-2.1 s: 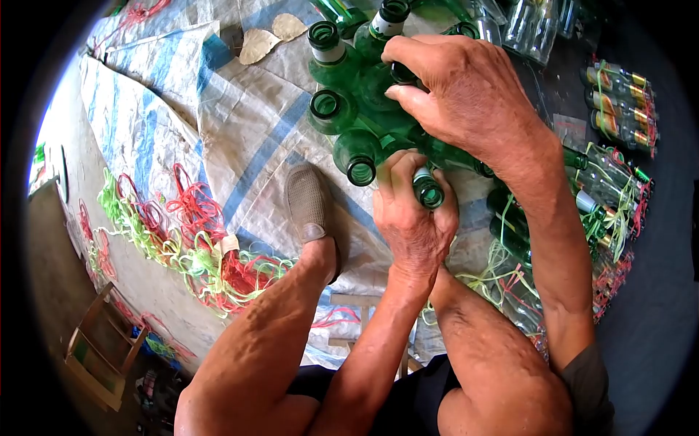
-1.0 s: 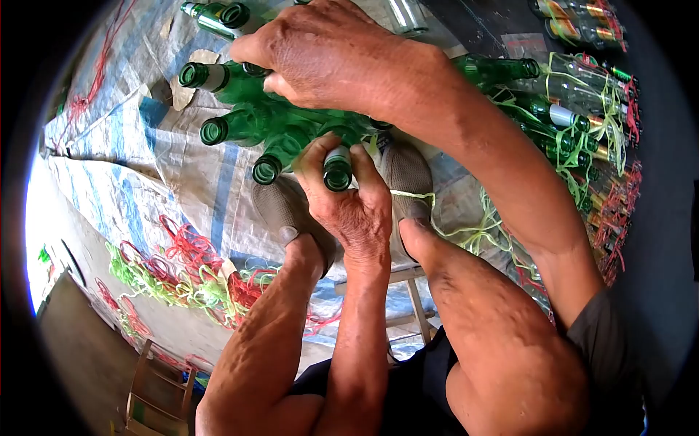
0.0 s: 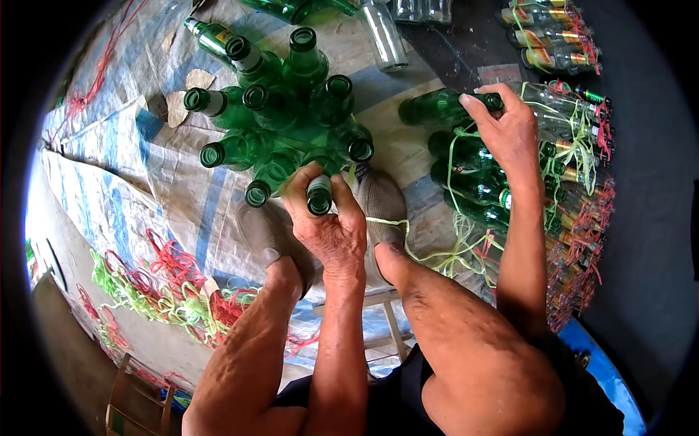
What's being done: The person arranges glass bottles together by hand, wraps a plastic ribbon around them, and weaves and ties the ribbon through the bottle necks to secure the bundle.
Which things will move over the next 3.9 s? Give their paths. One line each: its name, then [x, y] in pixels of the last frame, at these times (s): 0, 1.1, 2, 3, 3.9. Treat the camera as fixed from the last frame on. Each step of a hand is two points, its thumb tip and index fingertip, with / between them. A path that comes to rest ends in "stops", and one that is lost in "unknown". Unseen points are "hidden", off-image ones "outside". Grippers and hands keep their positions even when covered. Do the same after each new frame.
green glass bottle: [446, 108] [339, 165] [283, 148] [289, 144] [282, 144]
left hand: [332, 179]/[314, 166] [331, 186]/[305, 174] [332, 187]/[307, 177] [336, 192]/[307, 174] [335, 186]/[311, 174]
right hand: [467, 97]/[482, 95] [369, 221]/[399, 110] [246, 156]/[274, 126] [277, 160]/[295, 141] [265, 153]/[281, 124]

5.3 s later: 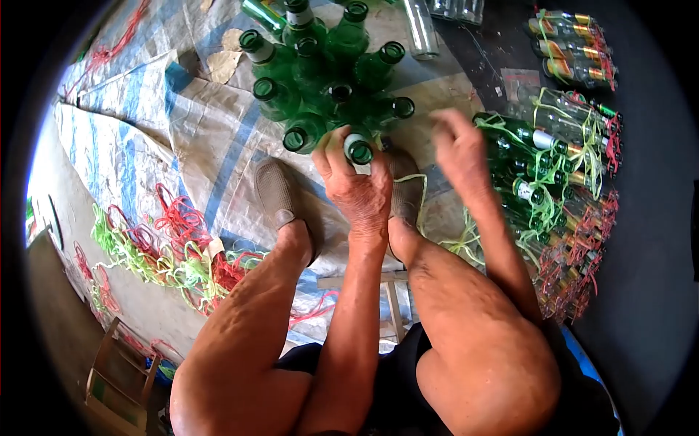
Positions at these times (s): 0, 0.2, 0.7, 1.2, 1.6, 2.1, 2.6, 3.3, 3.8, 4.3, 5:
light green plastic ribbon: [424, 191] [424, 191] [412, 160] [454, 144] [450, 132] [410, 118] [353, 111] [350, 103] [369, 101] [375, 101] [381, 125]
left hand: [371, 147]/[349, 128] [368, 158]/[337, 136] [389, 177]/[388, 165] [413, 162]/[388, 124] [407, 145]/[372, 105] [423, 132]/[373, 99] [420, 124]/[382, 97] [401, 120]/[377, 94] [398, 119]/[383, 93] [400, 115]/[383, 93] [403, 124]/[368, 94]
right hand: [434, 128]/[432, 118] [398, 186]/[403, 169] [404, 170]/[404, 167] [427, 160]/[428, 162] [434, 153]/[430, 155] [427, 135]/[436, 138] [400, 126]/[413, 116] [389, 88]/[402, 84] [408, 89]/[417, 96] [419, 114]/[421, 115] [410, 142]/[411, 138]

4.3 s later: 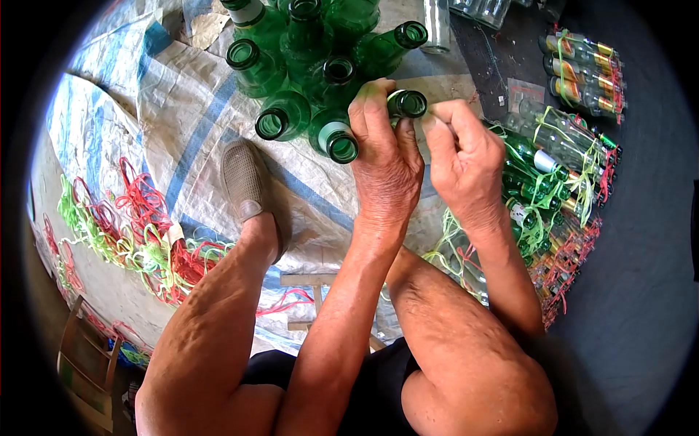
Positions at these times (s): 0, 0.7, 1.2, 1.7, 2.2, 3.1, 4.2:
light green plastic ribbon: [402, 94] [410, 127] [406, 134] [409, 138] [404, 188] [480, 247] [214, 87]
left hand: [405, 112]/[389, 82] [405, 123]/[370, 80] [402, 138]/[368, 92] [408, 184]/[392, 139] [398, 187]/[401, 173] [353, 170]/[372, 160] [271, 176]/[311, 181]
right hand: [431, 116]/[432, 117] [413, 148]/[417, 143] [409, 168]/[411, 152] [418, 191]/[414, 183] [426, 206]/[423, 193] [564, 310]/[555, 308] outside

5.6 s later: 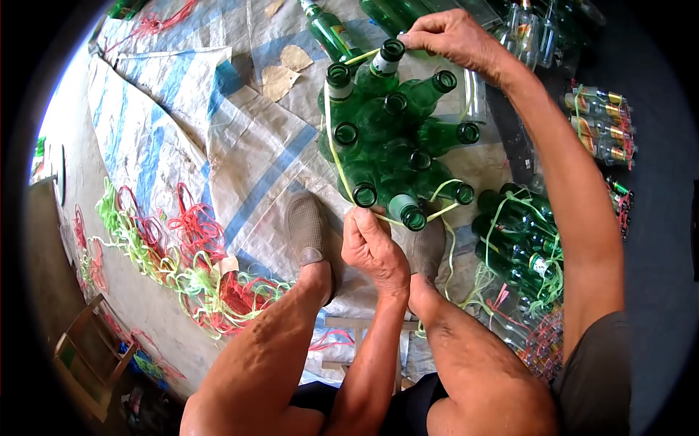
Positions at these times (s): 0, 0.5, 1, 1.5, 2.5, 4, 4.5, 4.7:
light green plastic ribbon: [331, 142] [337, 170] [343, 177] [434, 216] stops
left hand: [359, 208]/[381, 216] [406, 230]/[418, 234] [458, 205]/[433, 174] [459, 197]/[440, 168] [453, 197]/[440, 171] [447, 195]/[440, 171] [449, 203]/[441, 171] [453, 201]/[441, 173]
right hand: [403, 40]/[408, 46] [466, 94]/[463, 100] [483, 141]/[480, 145] [483, 163]/[482, 163] [472, 181]/[473, 177] [464, 221]/[465, 213] [463, 230]/[464, 231] [455, 232]/[460, 230]

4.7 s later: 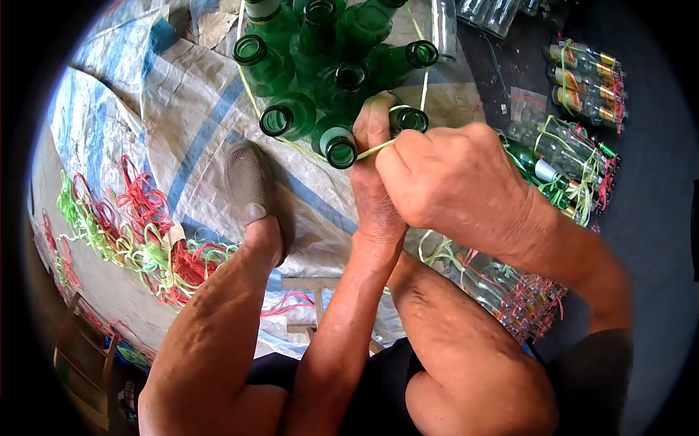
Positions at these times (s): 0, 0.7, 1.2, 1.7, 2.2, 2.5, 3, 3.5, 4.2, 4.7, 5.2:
light green plastic ribbon: [375, 149] [373, 148] [375, 148] [379, 146] [380, 145] [381, 145] [383, 146] [384, 147] [373, 148] [377, 148] [310, 151]
left hand: [409, 137]/[391, 101] [419, 138]/[400, 117] [413, 132]/[400, 106] [409, 133]/[390, 103] [409, 132]/[392, 95] [408, 130]/[388, 99] [407, 139]/[374, 104] [411, 166]/[404, 150] [398, 153]/[397, 149] [383, 154]/[380, 148] [368, 161]/[368, 170]
right hand: [409, 174]/[414, 171] [371, 130]/[396, 112] [388, 126]/[421, 108] [404, 106]/[430, 94] [417, 89]/[429, 84] [432, 102]/[442, 100] [435, 145]/[435, 145] [436, 177]/[435, 175] [418, 231]/[418, 227] [440, 240]/[440, 221] [392, 154]/[393, 144]

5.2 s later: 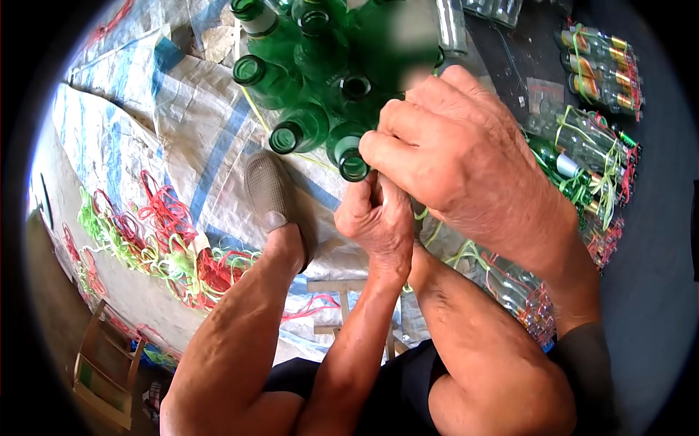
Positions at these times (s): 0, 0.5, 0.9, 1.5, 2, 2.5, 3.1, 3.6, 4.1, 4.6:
light green plastic ribbon: [322, 163] [325, 167] [378, 168] [377, 163] [384, 151] [388, 128] [388, 106] [379, 107] [361, 111] [354, 113]
left hand: [383, 168]/[384, 177] [380, 166]/[382, 177] [377, 163]/[383, 171] [390, 162]/[397, 173] [390, 158]/[403, 167] [391, 152]/[406, 145] [392, 150]/[403, 147] [392, 153]/[403, 148] [392, 152]/[409, 156] [393, 156]/[405, 151]
right hand: [403, 165]/[402, 155] [393, 153]/[396, 149] [397, 152]/[389, 143] [390, 142]/[372, 133] [407, 146]/[389, 130] [405, 101]/[389, 83] [406, 98]/[386, 57] [397, 85]/[343, 60] [376, 94]/[321, 73] [367, 93]/[323, 68]

